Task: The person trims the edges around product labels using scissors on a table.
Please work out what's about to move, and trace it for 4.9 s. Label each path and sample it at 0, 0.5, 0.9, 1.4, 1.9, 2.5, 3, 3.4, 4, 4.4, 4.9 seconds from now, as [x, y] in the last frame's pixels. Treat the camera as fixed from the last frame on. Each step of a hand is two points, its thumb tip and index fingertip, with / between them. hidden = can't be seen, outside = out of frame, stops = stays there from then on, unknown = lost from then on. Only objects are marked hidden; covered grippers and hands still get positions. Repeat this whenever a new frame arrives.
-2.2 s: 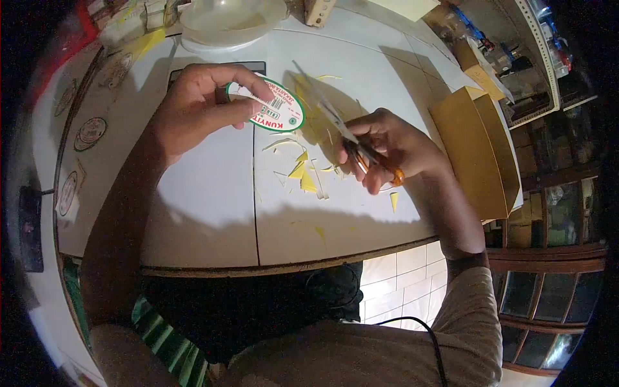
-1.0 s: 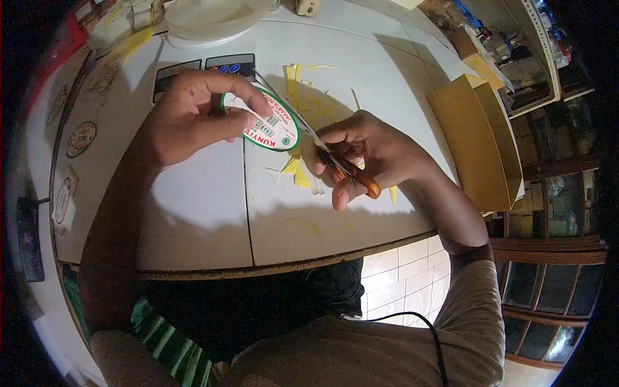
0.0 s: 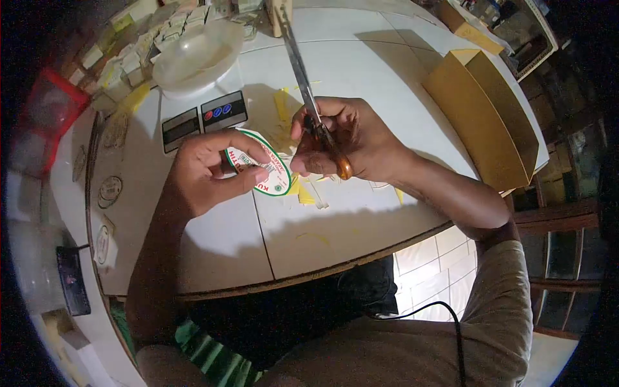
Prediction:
orange-handled scissors: [314, 116] [344, 76] [311, 118] [308, 144] [313, 122] [314, 105] [316, 104] [310, 108] [326, 86] [301, 137] [286, 155]
oval green-bordered product label: [259, 163] [245, 144] [241, 128] [235, 123] [234, 123] [253, 139] [254, 140] [264, 147] [263, 147] [231, 119] [238, 129]
left hand: [260, 178]/[264, 163] [246, 156]/[251, 145] [247, 143]/[244, 125] [241, 137]/[237, 114] [240, 135]/[235, 115] [253, 160]/[256, 136] [254, 161]/[256, 140] [263, 170]/[267, 150] [264, 158]/[266, 143] [232, 129]/[227, 105] [241, 140]/[238, 113]
right hand: [299, 172]/[295, 141] [313, 111]/[322, 89] [312, 166]/[305, 134] [312, 198]/[283, 133] [307, 187]/[300, 133] [332, 178]/[286, 130] [321, 173]/[289, 127] [315, 179]/[289, 139] [326, 146]/[293, 105] [304, 201]/[291, 155] [290, 224]/[281, 183]

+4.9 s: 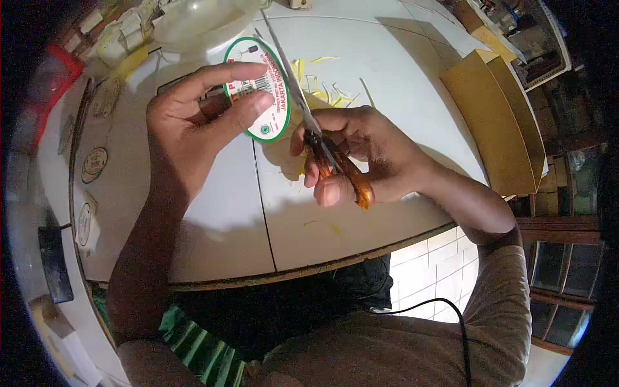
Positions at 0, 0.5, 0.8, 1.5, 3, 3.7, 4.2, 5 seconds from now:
orange-handled scissors: [312, 126] [309, 126] [311, 123] [313, 121] [332, 116] [345, 120] [396, 40] [392, 42]
oval green-bordered product label: [257, 89] [258, 92] [260, 89] [257, 88] [254, 98] [253, 110] [221, 85] [99, 156]
left hand: [259, 101]/[259, 71] [261, 103]/[262, 72] [264, 99]/[264, 69] [261, 98]/[263, 70] [253, 110]/[261, 84] [254, 120]/[264, 95] [207, 87]/[205, 54] [104, 160]/[99, 143]
right hand: [313, 208]/[300, 159] [302, 204]/[307, 164] [307, 203]/[310, 160] [316, 206]/[312, 159] [354, 197]/[343, 153] [369, 186]/[358, 151] [445, 92]/[366, 73] [385, 60]/[382, 65]

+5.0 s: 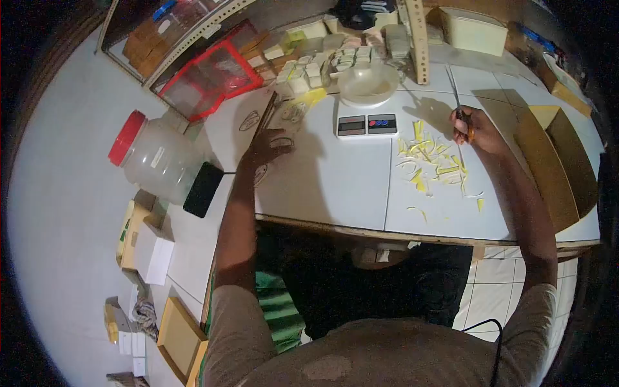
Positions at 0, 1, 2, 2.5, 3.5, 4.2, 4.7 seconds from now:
orange-handled scissors: [459, 111] [462, 117] [461, 115] [459, 115] [436, 133] [435, 134] [440, 120]
green oval label on white backing: [260, 173] [261, 171] [264, 175] [268, 138] [395, 98] [398, 101] [396, 105]
left hand: [286, 147]/[283, 136] [256, 185]/[252, 168] [258, 188]/[257, 171] [268, 156]/[264, 130] [392, 110]/[393, 102] [396, 112]/[398, 105] [395, 112]/[393, 96]
right hand: [454, 122]/[457, 126] [454, 125]/[456, 126] [455, 127]/[457, 128] [451, 131]/[453, 132] [429, 166]/[431, 148] [426, 164]/[436, 154] [438, 145]/[435, 140]

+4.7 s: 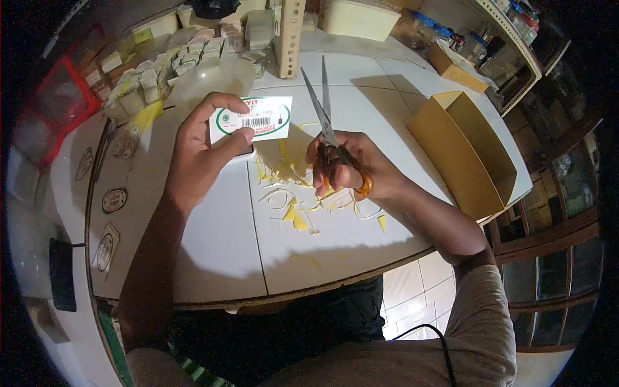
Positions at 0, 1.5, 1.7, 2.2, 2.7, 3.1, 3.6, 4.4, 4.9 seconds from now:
orange-handled scissors: [328, 134] [317, 157] [317, 158] [317, 161] [320, 155] [317, 156] [314, 165] [314, 173] [312, 171]
green oval label on white backing: [252, 118] [252, 135] [251, 137] [249, 136] [243, 127] [256, 140] [251, 125] [250, 135] [247, 135]
left hand: [251, 131]/[248, 104] [258, 145]/[267, 133] [256, 147]/[266, 135] [254, 144]/[260, 133] [251, 144]/[247, 132] [255, 157]/[253, 145] [241, 138]/[248, 126] [258, 152]/[259, 134] [257, 152]/[258, 134]
right hand: [331, 181]/[317, 163] [322, 207]/[318, 184] [320, 209]/[319, 187] [314, 208]/[327, 189] [323, 199]/[320, 183] [319, 200]/[318, 185] [320, 216]/[321, 189] [317, 217]/[323, 198] [316, 217]/[327, 199]

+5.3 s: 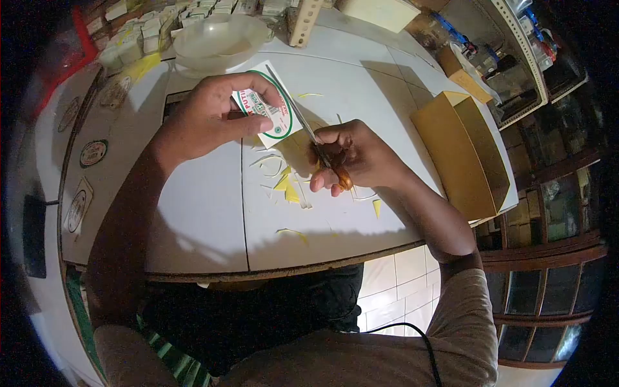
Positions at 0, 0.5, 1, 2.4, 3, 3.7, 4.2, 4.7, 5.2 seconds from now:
orange-handled scissors: [314, 139] [325, 125] [331, 120] [324, 127] [325, 118] [324, 129] [334, 115] [325, 129] [328, 121]
green oval label on white backing: [264, 104] [276, 116] [267, 95] [260, 92] [266, 97] [263, 100] [259, 95] [272, 109] [266, 105]
left hand: [270, 129]/[276, 110] [275, 131]/[277, 122] [250, 106]/[262, 99] [262, 97]/[260, 85] [263, 107]/[269, 94] [257, 98]/[264, 96] [254, 102]/[252, 87] [263, 100]/[255, 70] [261, 100]/[252, 92]
right hand: [310, 193]/[313, 170] [318, 175]/[326, 162] [326, 168]/[329, 156] [321, 178]/[320, 155] [311, 168]/[318, 152] [324, 182]/[328, 161] [343, 165]/[322, 147] [322, 177]/[324, 157] [320, 173]/[322, 150]

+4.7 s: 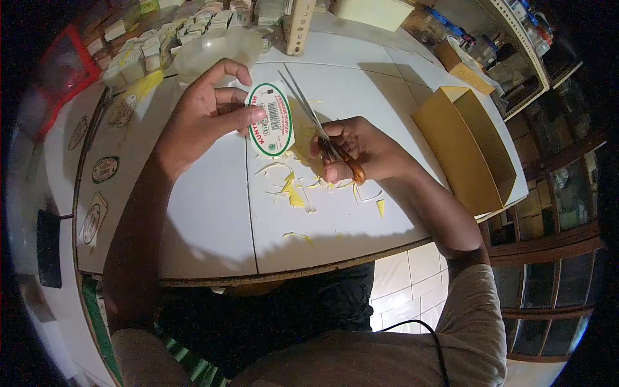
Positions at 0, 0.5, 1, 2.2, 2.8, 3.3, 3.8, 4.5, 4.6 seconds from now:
orange-handled scissors: [322, 134] [325, 127] [327, 131] [346, 111] [322, 129] [312, 134] stops
green oval label on white backing: [270, 120] [265, 116] [252, 122] [263, 81] [264, 92] [252, 81] [259, 87] [261, 94] [261, 94]
left hand: [260, 112]/[251, 84] [259, 112]/[251, 105] [252, 116]/[256, 110] [251, 89]/[248, 69] [253, 107]/[259, 95] [261, 101]/[263, 79] [269, 105]/[268, 83] [274, 115]/[269, 93] [273, 114]/[268, 94]
right hand: [321, 181]/[324, 162] [319, 177]/[322, 155] [329, 181]/[325, 154] [326, 165]/[331, 121] [318, 183]/[313, 160] [306, 191]/[298, 160] [301, 188]/[303, 166] [298, 184]/[297, 159] [298, 184]/[298, 159]

